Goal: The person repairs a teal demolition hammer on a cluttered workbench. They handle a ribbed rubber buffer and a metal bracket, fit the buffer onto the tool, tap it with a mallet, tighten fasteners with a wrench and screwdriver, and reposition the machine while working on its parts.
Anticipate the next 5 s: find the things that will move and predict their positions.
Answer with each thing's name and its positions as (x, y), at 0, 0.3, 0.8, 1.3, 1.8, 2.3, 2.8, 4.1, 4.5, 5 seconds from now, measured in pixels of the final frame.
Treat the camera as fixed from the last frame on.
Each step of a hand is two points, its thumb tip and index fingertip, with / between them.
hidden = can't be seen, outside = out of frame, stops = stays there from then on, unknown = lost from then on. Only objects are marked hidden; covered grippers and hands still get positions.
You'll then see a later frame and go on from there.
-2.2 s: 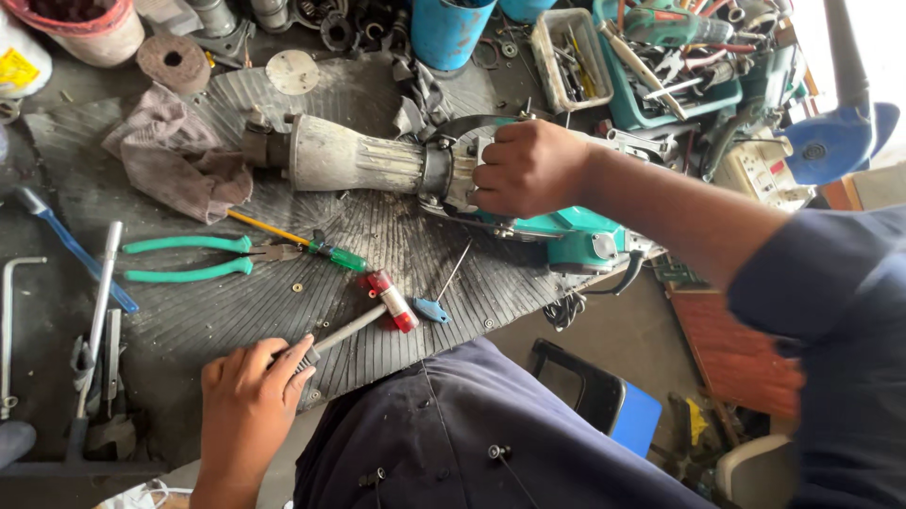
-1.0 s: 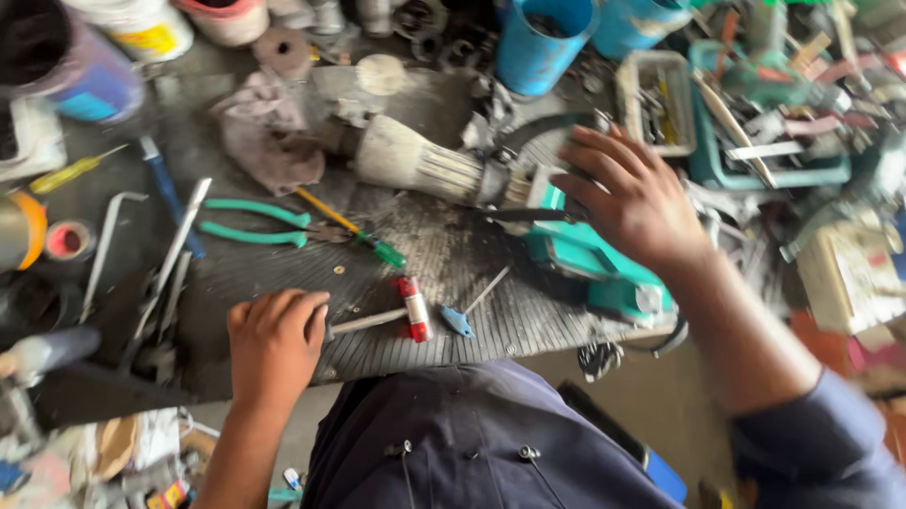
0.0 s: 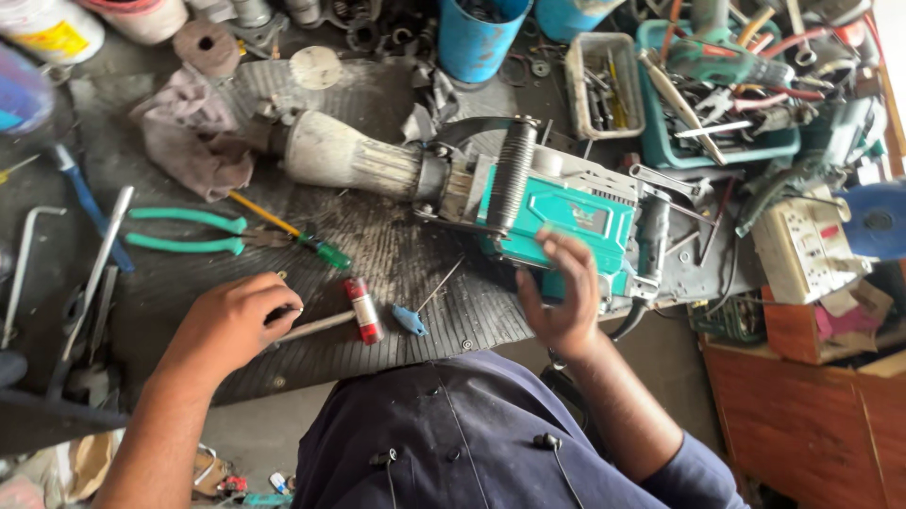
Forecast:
left hand: (295, 315)/(292, 305) (428, 340)/(424, 335) (477, 298)/(483, 301) (471, 248)/(469, 219) (475, 251)/(474, 228) (479, 252)/(475, 230) (479, 250)/(474, 229) (463, 259)/(529, 116) (462, 263)/(530, 117) (458, 265)/(535, 119)
right hand: (523, 268)/(548, 242) (460, 350)/(458, 326) (490, 310)/(494, 293) (506, 267)/(508, 250) (510, 269)/(512, 249) (511, 250)/(503, 275) (503, 309)/(507, 277) (482, 285)/(507, 254) (496, 275)/(509, 253) (498, 270)/(504, 270)

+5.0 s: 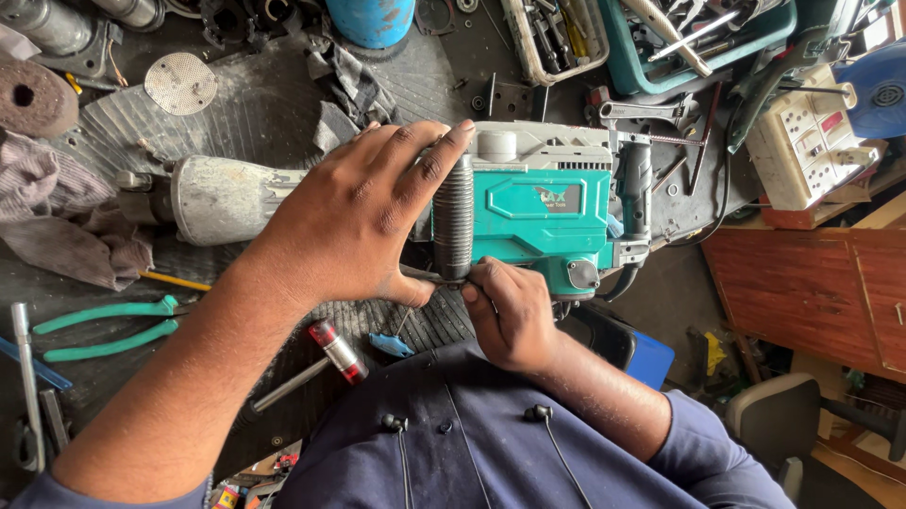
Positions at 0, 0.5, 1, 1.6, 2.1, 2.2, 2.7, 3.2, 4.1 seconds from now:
ribbed side handle with curved metal bracket: (453, 215) (453, 221) (453, 221) (453, 221) (453, 221) (453, 221) (453, 221) (446, 198) (441, 172)
green-handled screwdriver with yellow shaft: (191, 284) (191, 284) (191, 284) (191, 284) (191, 284) (191, 284) (191, 284) (84, 436) (294, 315)
left hand: (420, 297)/(464, 121) (425, 314)/(396, 183) (408, 333)/(407, 319) (347, 404)/(343, 392) (194, 421)/(192, 396) (155, 433)/(142, 407) (243, 324)/(261, 297) (88, 480)/(32, 473) (259, 350)/(264, 313)
right hand: (466, 287)/(473, 285) (444, 331)/(475, 306) (457, 316)/(463, 297) (456, 363)/(458, 346) (445, 354)/(448, 342) (465, 328)/(466, 320) (482, 279)/(504, 258) (440, 270)/(438, 214) (415, 259)/(437, 226)

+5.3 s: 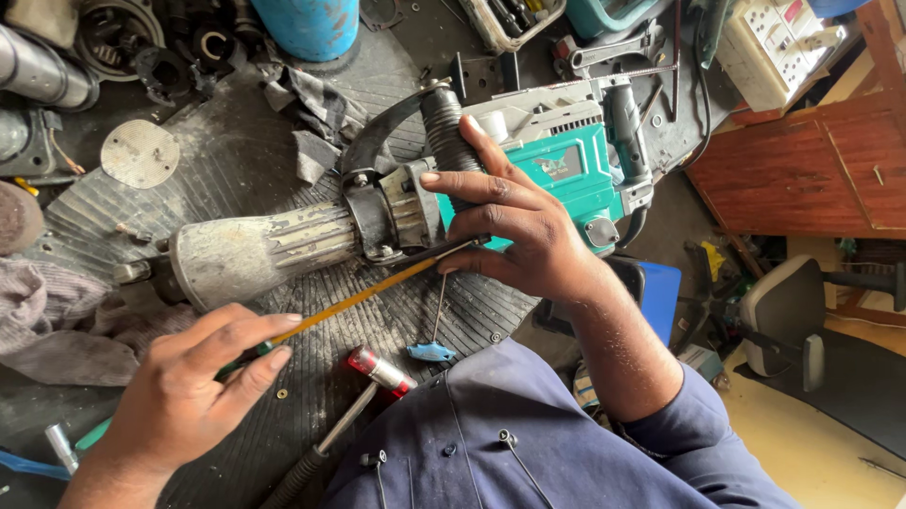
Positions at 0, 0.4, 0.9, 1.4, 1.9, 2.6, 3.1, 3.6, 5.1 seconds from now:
ribbed side handle with curved metal bracket: (450, 148) (448, 150) (449, 150) (449, 151) (449, 151) (455, 159) (457, 162) (465, 186) (460, 183)
green-handled screwdriver with yellow shaft: (319, 317) (314, 319) (314, 312) (295, 306) (305, 303) (305, 318) (302, 307) (318, 322) (259, 398)
left hand: (286, 359)/(286, 315) (279, 359)/(280, 316) (276, 350)/(281, 313) (247, 333)/(265, 284) (270, 325)/(252, 304) (230, 343)/(276, 326) (260, 350)/(253, 317) (286, 366)/(277, 324) (247, 426)/(230, 404)
right hand: (445, 271)/(459, 233) (445, 271)/(460, 232) (447, 272)/(457, 233) (446, 271)/(458, 236) (444, 273)/(456, 234) (501, 242)/(499, 220) (503, 247)/(502, 227) (504, 253)/(516, 284) (461, 343)/(469, 327)

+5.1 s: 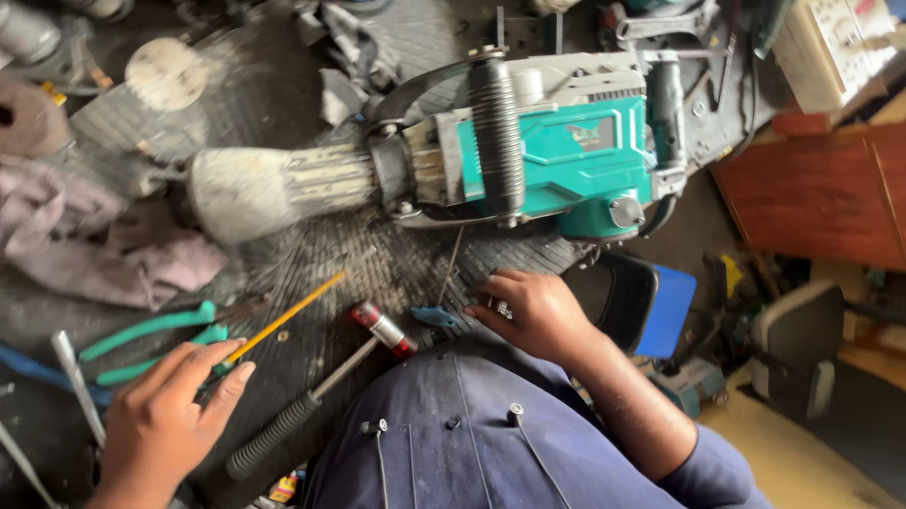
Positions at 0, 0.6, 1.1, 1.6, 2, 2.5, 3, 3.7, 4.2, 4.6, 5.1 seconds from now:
ribbed side handle with curved metal bracket: (497, 139) (497, 139) (497, 139) (492, 127) (474, 217) (454, 251) (443, 254) stops
green-handled screwdriver with yellow shaft: (262, 335) (315, 360) stops
teal-handled pliers: (177, 336) (177, 336) (128, 413) (153, 444) (208, 398) stops
left hand: (248, 364)/(232, 341) (233, 357)/(190, 319) (197, 379)/(159, 404) (234, 370)/(190, 322) (346, 255)/(339, 264) (356, 271)/(348, 262) (506, 326)/(500, 319) (492, 288)/(477, 268) (487, 289)/(475, 274) (488, 298)/(480, 273) (487, 298)/(484, 278)
right hand: (468, 313)/(479, 298) (500, 287)/(502, 276) (507, 376)/(517, 387) (540, 112)/(551, 64) (465, 250)/(462, 226) (479, 291)/(475, 242) (525, 328)/(521, 315) (511, 284)/(512, 272) (498, 285)/(505, 275) (494, 291)/(509, 278) (493, 293)/(512, 287)

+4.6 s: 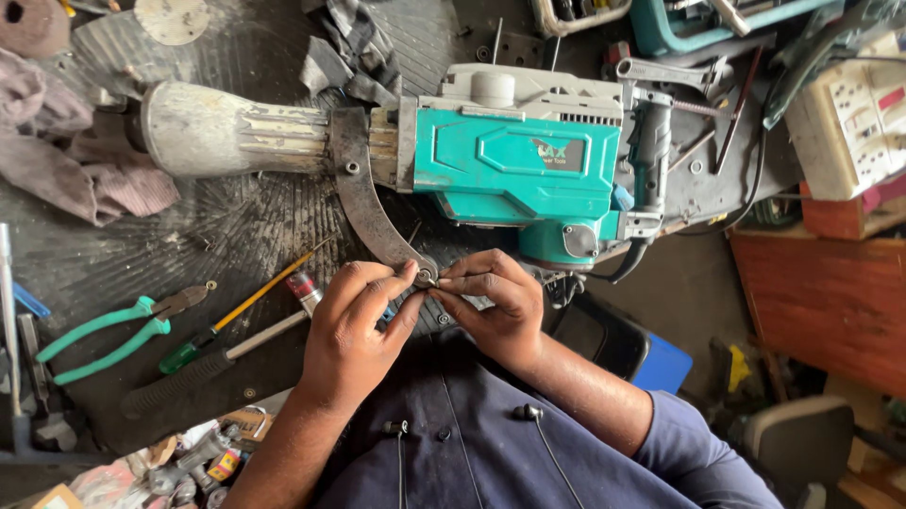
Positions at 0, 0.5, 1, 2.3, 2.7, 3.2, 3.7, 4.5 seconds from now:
ribbed side handle with curved metal bracket: (385, 238) (385, 238) (385, 238) (385, 238) (385, 238) (385, 238) (385, 238) (400, 193)
green-handled screwdriver with yellow shaft: (234, 312) (234, 312) (234, 312) (234, 312) (234, 312) (234, 312) (234, 312) (257, 300)
left hand: (420, 297)/(412, 266) (416, 295)/(413, 271) (413, 292)/(415, 269) (405, 298)/(416, 269) (398, 300)/(412, 272) (393, 305)/(412, 273) (293, 287)/(289, 262) (185, 371)/(215, 307)
right hand: (433, 294)/(447, 283) (430, 296)/(446, 291) (436, 292)/(450, 287) (433, 305)/(443, 244) (459, 290)/(454, 227) (423, 296)/(440, 239) (405, 330)/(434, 238) (406, 215)/(400, 179)

